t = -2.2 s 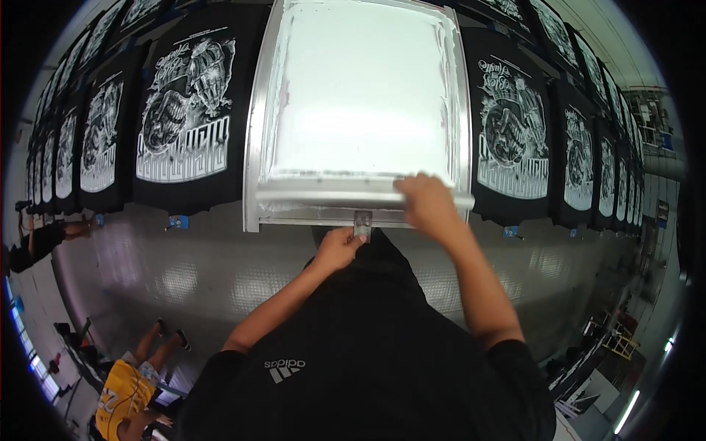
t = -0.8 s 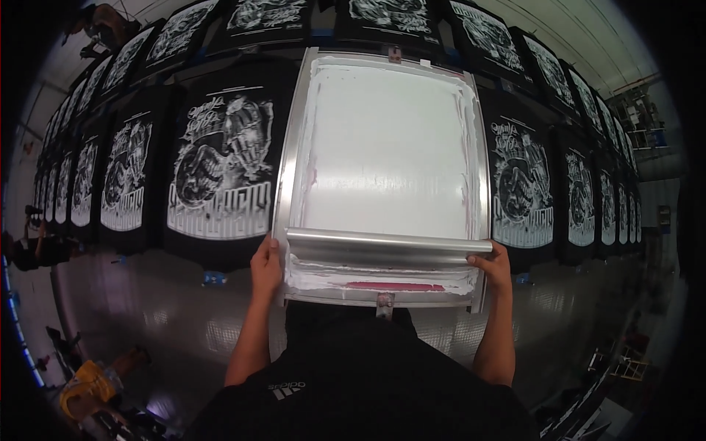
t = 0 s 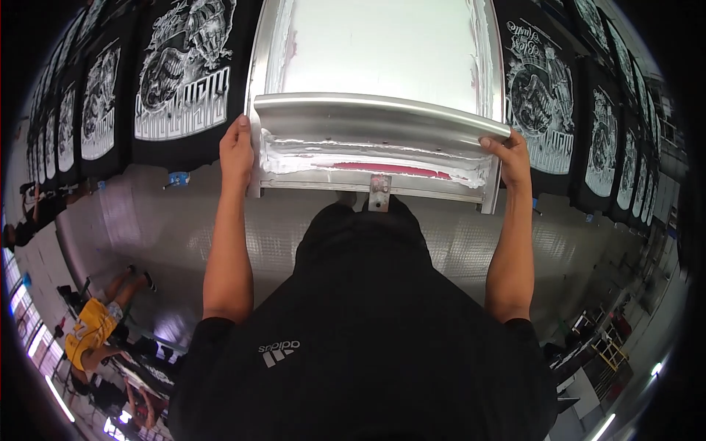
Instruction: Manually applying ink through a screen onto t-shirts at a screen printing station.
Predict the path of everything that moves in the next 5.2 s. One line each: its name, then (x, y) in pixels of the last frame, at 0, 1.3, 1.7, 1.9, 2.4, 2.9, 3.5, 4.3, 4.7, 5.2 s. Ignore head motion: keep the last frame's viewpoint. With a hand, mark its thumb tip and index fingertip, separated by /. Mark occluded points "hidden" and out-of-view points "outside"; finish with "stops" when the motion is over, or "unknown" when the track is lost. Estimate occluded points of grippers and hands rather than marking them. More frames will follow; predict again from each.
long aluminum-handled squeegee: (382, 116) (369, 158) outside outside (375, 138) (370, 171) outside (373, 177) outside (378, 79)
left hand: (245, 121)/(250, 120) (285, 144)/(280, 125) outside outside (276, 146)/(278, 125) (283, 175)/(288, 158) outside (286, 177)/(291, 160) outside (281, 78)/(282, 61)
right hand: (483, 144)/(485, 129) (469, 170)/(467, 158) (479, 26)/(469, 15) outside (477, 159)/(470, 139) (458, 188)/(450, 167) outside (458, 191)/(451, 169) (459, 18)/(452, 5) (480, 103)/(468, 84)

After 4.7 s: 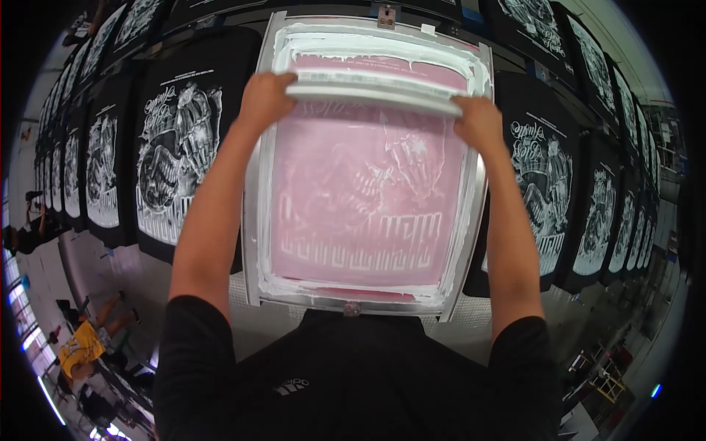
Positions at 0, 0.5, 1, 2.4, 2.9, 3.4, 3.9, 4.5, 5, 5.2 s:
aluminum screen printing frame with pink mesh: (368, 163) (368, 163) (368, 163) (360, 167) (364, 184) (372, 200) (403, 195) (540, 213) (521, 203) (520, 202)
long aluminum-handled squeegee: (373, 95) (361, 224) (352, 303) (374, 30) (358, 281) (356, 287) (385, 267) (521, 270) (517, 251) (517, 253)
left hand: (288, 100)/(291, 81) (267, 215)/(267, 194) (278, 296)/(282, 286) (355, 322)/(348, 328) (358, 311)/(355, 310) (320, 314)/(313, 311) (245, 249)/(254, 242) (454, 268)/(440, 254) (446, 246)/(429, 234) (447, 252)/(431, 239)
right hand: (458, 121)/(452, 103) (465, 239)/(456, 217) (433, 311)/(428, 293) (423, 42)/(408, 28) (405, 285)/(391, 273) (434, 300)/(436, 284) (471, 281)/(473, 265) (568, 283)/(570, 273) (565, 268)/(566, 257) (563, 271)/(564, 261)

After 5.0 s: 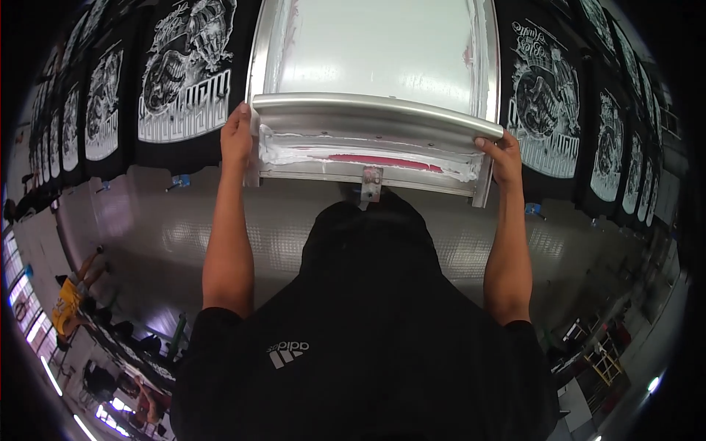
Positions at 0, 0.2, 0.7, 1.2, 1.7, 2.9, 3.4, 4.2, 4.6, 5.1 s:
long aluminum-handled squeegee: (378, 116) (379, 119) (380, 136) outside (378, 156) outside (377, 167) outside (375, 168) (381, 70)
left hand: (247, 107)/(249, 105) (252, 113)/(252, 110) (291, 128)/(286, 115) outside (283, 158)/(285, 139) outside (288, 179)/(290, 162) outside (286, 170)/(290, 153) (294, 79)/(300, 61)
right hand: (478, 143)/(480, 129) (475, 149)/(477, 135) (478, 163)/(471, 147) (465, 3)/outside (479, 172)/(473, 154) outside (468, 191)/(459, 170) outside (468, 189)/(460, 169) (468, 100)/(461, 82)

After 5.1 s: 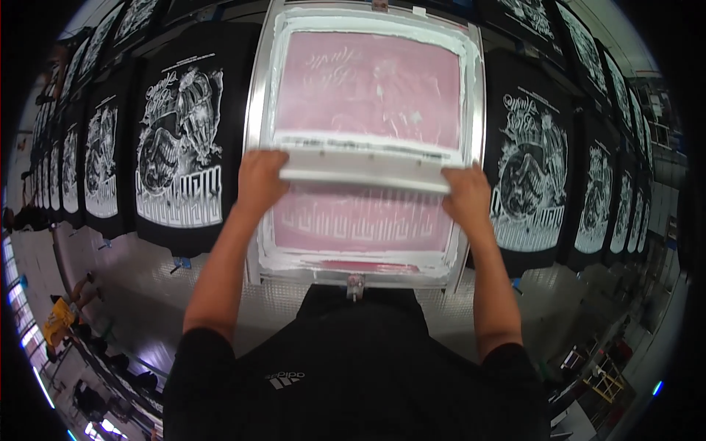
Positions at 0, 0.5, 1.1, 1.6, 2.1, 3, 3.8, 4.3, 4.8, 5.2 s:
aluminum screen printing frame with pink mesh: (366, 137) (366, 137) (359, 143) (368, 134) (357, 134) (488, 160) (521, 175) (520, 173) (528, 175) (528, 175)
long aluminum-handled squeegee: (365, 169) (374, 10) (356, 8) (369, 194) (358, 273) (485, 252) (521, 225) (517, 229) (526, 263) (552, 177)
left hand: (280, 177)/(284, 160) (303, 19)/(291, 2) (355, 301)/(344, 307) (359, 287)/(349, 292) (351, 291)/(339, 291) (360, 236)/(358, 223) (446, 218)/(439, 212) (442, 222)/(430, 213) (492, 273)/(496, 260) (512, 169)/(512, 158)
right hand: (452, 191)/(446, 173) (461, 36)/(449, 24) (421, 19)/(407, 6) (423, 206)/(404, 187) (420, 282)/(416, 266) (547, 275)/(549, 264) (569, 245)/(569, 234) (565, 249)/(566, 238) (563, 268)/(562, 258) (585, 196)/(581, 187)

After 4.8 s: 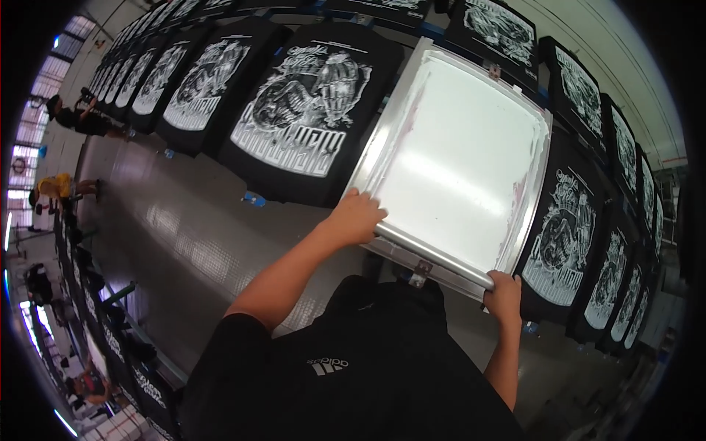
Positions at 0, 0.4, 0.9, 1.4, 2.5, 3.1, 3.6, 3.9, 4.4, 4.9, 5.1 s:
long aluminum-handled squeegee: (428, 249) (469, 159) (468, 149) (427, 265) (482, 115) (426, 263) (486, 93) (467, 157) (423, 272) (482, 109) (489, 83)
left hand: (371, 232)/(378, 218) (408, 133)/(411, 124) (409, 129)/(419, 116) (360, 245)/(369, 232) (432, 91)/(426, 80) (358, 243)/(371, 229) (440, 79)/(436, 67) (405, 130)/(405, 117) (355, 253)/(369, 240) (435, 90)/(436, 78) (445, 66)/(441, 52)
right hand: (493, 288)/(492, 275) (528, 203)/(524, 192) (515, 182)/(515, 170) (483, 300)/(483, 283) (537, 148)/(531, 136) (481, 293)/(483, 274) (532, 133)/(529, 121) (527, 202)/(522, 189) (478, 305)/(477, 287) (530, 149)/(527, 137) (536, 119)/(528, 108)

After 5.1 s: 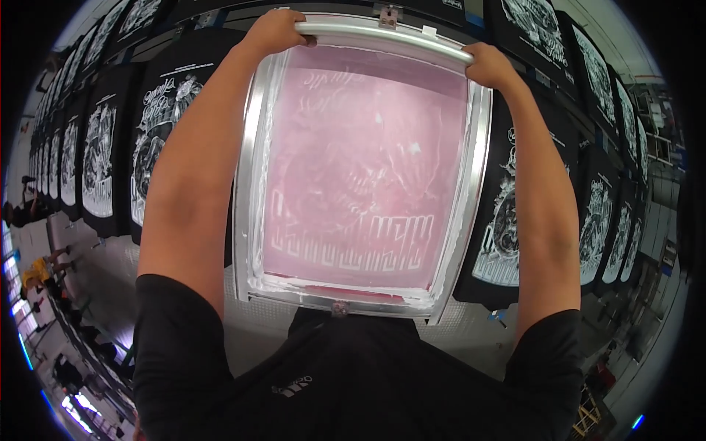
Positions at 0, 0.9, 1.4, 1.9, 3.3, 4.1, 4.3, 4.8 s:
aluminum screen printing frame with pink mesh: (364, 163) (370, 159) (361, 153) (362, 153) (499, 199) stops
long aluminum-handled squeegee: (385, 36) (373, 83) (336, 310) (352, 268) (512, 261) (533, 276) (551, 198) (537, 220)
left hand: (308, 40)/(301, 21) (343, 319)/(339, 324) (338, 309)/(331, 305) (207, 251)/(210, 249) (433, 256)/(425, 249) (500, 273)/(502, 264) (515, 184)/(516, 171) (490, 219)/(500, 203)
right hand: (471, 68)/(457, 53) (439, 104)/(421, 84) (385, 323)/(377, 311) (429, 288)/(433, 272) (557, 281)/(559, 270) (563, 285)/(560, 275) (583, 216)/(580, 205) (567, 234)/(567, 223)

